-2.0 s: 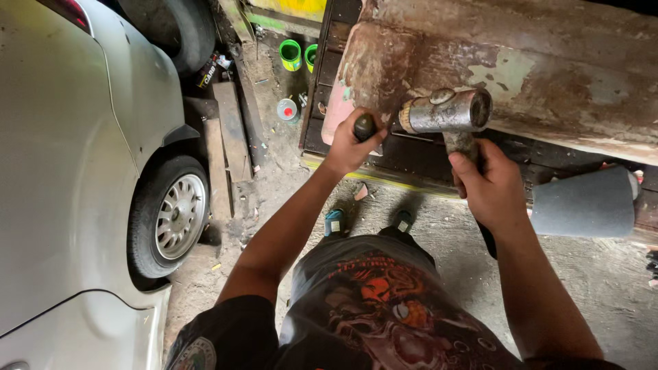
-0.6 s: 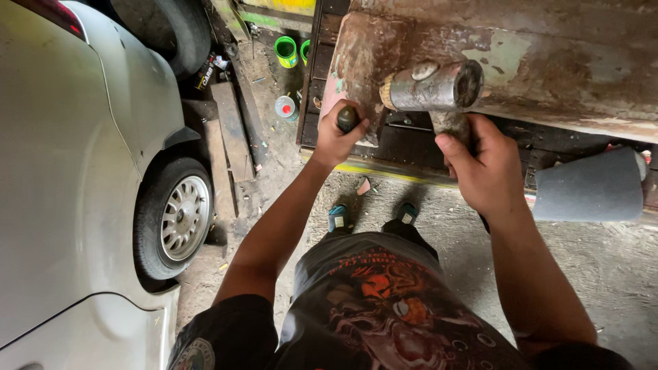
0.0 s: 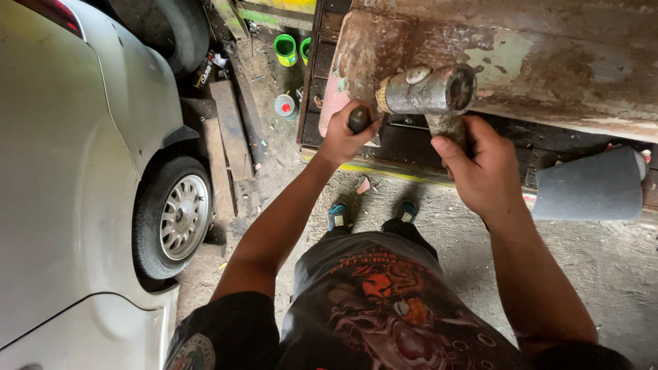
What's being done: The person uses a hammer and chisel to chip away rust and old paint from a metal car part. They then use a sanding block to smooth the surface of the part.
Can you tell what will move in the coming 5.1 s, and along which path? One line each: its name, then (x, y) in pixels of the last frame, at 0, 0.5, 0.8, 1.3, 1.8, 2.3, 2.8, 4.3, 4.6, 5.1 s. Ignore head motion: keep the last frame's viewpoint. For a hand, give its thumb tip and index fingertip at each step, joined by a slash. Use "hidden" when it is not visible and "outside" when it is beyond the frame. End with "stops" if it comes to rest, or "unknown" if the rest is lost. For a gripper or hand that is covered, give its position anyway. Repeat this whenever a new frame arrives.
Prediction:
metal-headed hammer: (440, 111) (403, 133) (430, 120) (423, 119) (394, 133) (429, 113) (413, 134) (419, 126) (416, 116) (417, 94)
black and yellow screwdriver: (359, 119) (357, 137) (347, 121) (351, 124) (355, 135) (341, 121) (355, 132) (339, 113) (354, 116) (365, 113)
left hand: (377, 126)/(371, 118) (375, 135)/(364, 117) (366, 124)/(359, 119) (369, 128)/(363, 122) (370, 137)/(371, 114) (360, 122)/(354, 118) (371, 138)/(374, 120) (358, 119)/(352, 115) (368, 127)/(369, 112) (376, 125)/(376, 112)
right hand: (436, 139)/(445, 126) (400, 155)/(424, 135) (429, 151)/(439, 139) (422, 149)/(432, 138) (390, 156)/(413, 143) (429, 142)/(437, 132) (405, 155)/(424, 126) (420, 152)/(427, 139) (418, 142)/(429, 125) (411, 120)/(423, 105)

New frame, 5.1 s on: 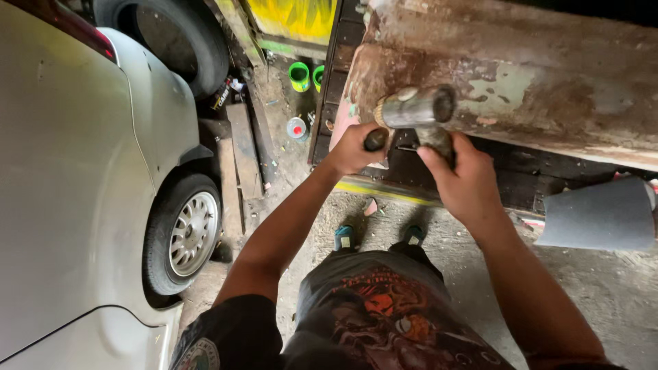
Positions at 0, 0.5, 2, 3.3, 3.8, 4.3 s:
metal-headed hammer: (427, 125) (426, 126) (433, 140) (482, 158) (529, 212) (584, 208)
black and yellow screwdriver: (375, 140) (367, 132) (350, 142) (351, 144) (358, 166) (385, 178)
left hand: (386, 152)/(386, 139) (378, 145)/(375, 138) (370, 146)/(364, 141) (372, 147)/(365, 141) (369, 177)/(366, 163) (398, 187)/(392, 172)
right hand: (421, 150)/(433, 136) (429, 151)/(433, 149) (435, 170)/(440, 157) (476, 181)/(475, 174) (499, 234)/(500, 222) (532, 223)/(531, 217)

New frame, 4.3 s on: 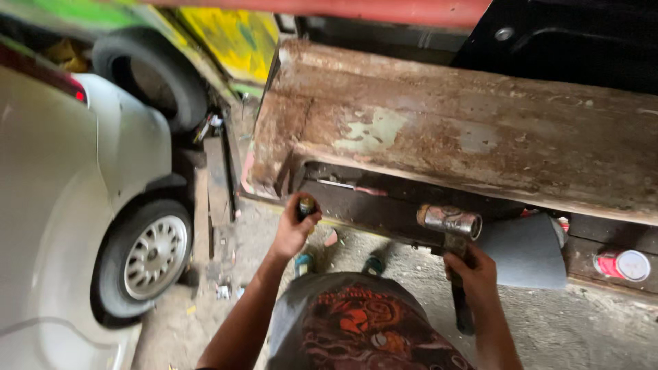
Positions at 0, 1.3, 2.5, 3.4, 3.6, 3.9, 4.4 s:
metal-headed hammer: (453, 238) (468, 207) (431, 185) (426, 178) stops
black and yellow screwdriver: (305, 208) (331, 139) (379, 183) (369, 183) (367, 177) (369, 172) (355, 174)
red-handled screwdriver: (357, 188) (357, 188) (357, 188) (357, 188) (369, 194) (412, 200) (421, 190)
left hand: (317, 216)/(312, 202) (353, 185)/(350, 171) (365, 222)/(376, 212) (360, 221)/(368, 205) (359, 214)/(366, 199) (362, 210)/(368, 190) (369, 217)/(372, 197)
right hand: (447, 256)/(449, 250) (472, 246)/(483, 242) (425, 219)/(436, 199) (374, 203)/(374, 187) (386, 206)/(388, 197) (432, 217)/(435, 203) (456, 214)/(459, 198)

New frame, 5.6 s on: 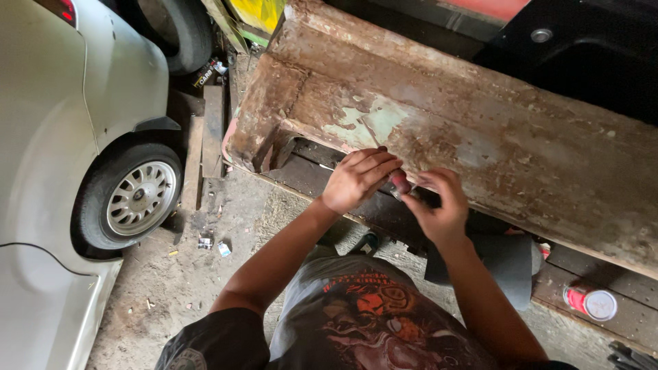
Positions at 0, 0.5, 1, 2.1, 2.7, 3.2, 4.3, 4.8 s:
metal-headed hammer: (401, 195) (415, 197) (413, 198) (449, 202) (446, 198) (437, 209) (455, 214) (442, 205)
red-handled screwdriver: (391, 170) (383, 174) (376, 174) (392, 160) (402, 166) stops
left hand: (388, 177)/(399, 159) (377, 190)/(391, 173) (367, 189)/(381, 173) (393, 171)/(404, 153) (413, 175)/(407, 164) (407, 166)/(406, 164) stops
right hand: (406, 194)/(423, 177) (417, 202)/(421, 197) (407, 204)/(421, 196) (439, 218)/(449, 202) (437, 215)/(450, 198) (437, 224)/(446, 208) (442, 216)/(448, 200) (433, 219)/(441, 202)

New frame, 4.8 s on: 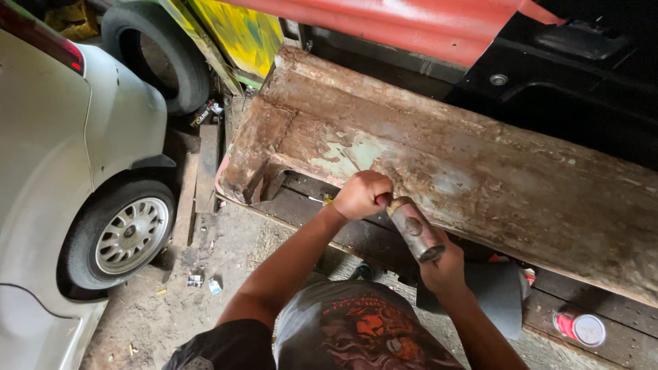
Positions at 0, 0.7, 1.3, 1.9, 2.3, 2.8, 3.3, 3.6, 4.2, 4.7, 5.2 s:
metal-headed hammer: (418, 232) (432, 226) (433, 219) (441, 219) (447, 220) (452, 208) (476, 211) (481, 210) (467, 196) (484, 201) (477, 197)
red-handled screwdriver: (377, 193) (387, 189) (380, 184) (386, 175) (391, 171) (399, 173) (398, 171) (400, 171) stops
left hand: (383, 196)/(381, 196) (395, 188)/(392, 186) (388, 184)/(387, 182) (396, 175)/(392, 173) (400, 169)/(397, 168) (409, 167)/(404, 167) (410, 168)/(402, 168) stops
right hand: (414, 247)/(421, 230) (425, 243)/(431, 226) (424, 237)/(431, 219) (432, 233)/(435, 224) (437, 237)/(442, 224) (443, 215)/(439, 221) (467, 216)/(452, 212) (475, 214)/(453, 207) (460, 204)/(453, 202) (469, 203)/(456, 205) (485, 211)/(466, 209)

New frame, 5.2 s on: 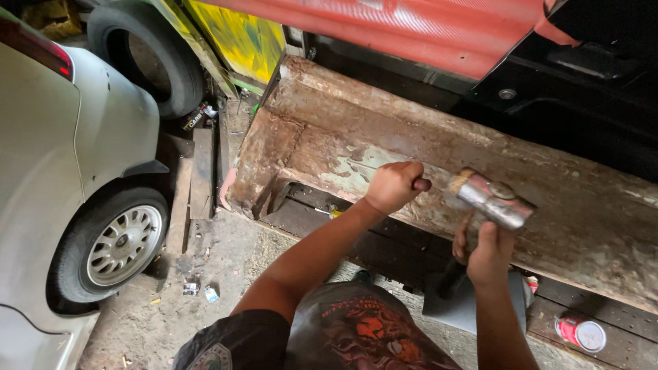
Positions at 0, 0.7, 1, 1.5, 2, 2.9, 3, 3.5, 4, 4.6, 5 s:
metal-headed hammer: (485, 211) (455, 214) (470, 217) (469, 219) (461, 228) (445, 252) (443, 254) (442, 252) (386, 261) (376, 255) (370, 254)
red-handled screwdriver: (411, 182) (408, 185) (411, 184) (398, 185) (328, 218) (348, 234) (347, 234) (343, 223) (352, 213) (358, 205) (358, 206)
left hand: (422, 177)/(414, 178) (421, 184)/(414, 183) (419, 184)/(413, 181) (407, 181)/(402, 182) (347, 218)/(335, 221) (359, 243)/(352, 237) (356, 243)/(350, 237) (353, 229)/(349, 226) (365, 223)/(355, 215) (369, 224)/(363, 212) (370, 219)/(366, 210)
right hand: (495, 226)/(474, 222) (470, 225)/(457, 232) (466, 226)/(454, 235) (473, 225)/(457, 227) (466, 233)/(451, 236) (450, 255)/(433, 257) (447, 258)/(432, 260) (443, 257)/(433, 261) (395, 275)/(403, 250) (380, 278)/(390, 252) (372, 273)/(386, 253)

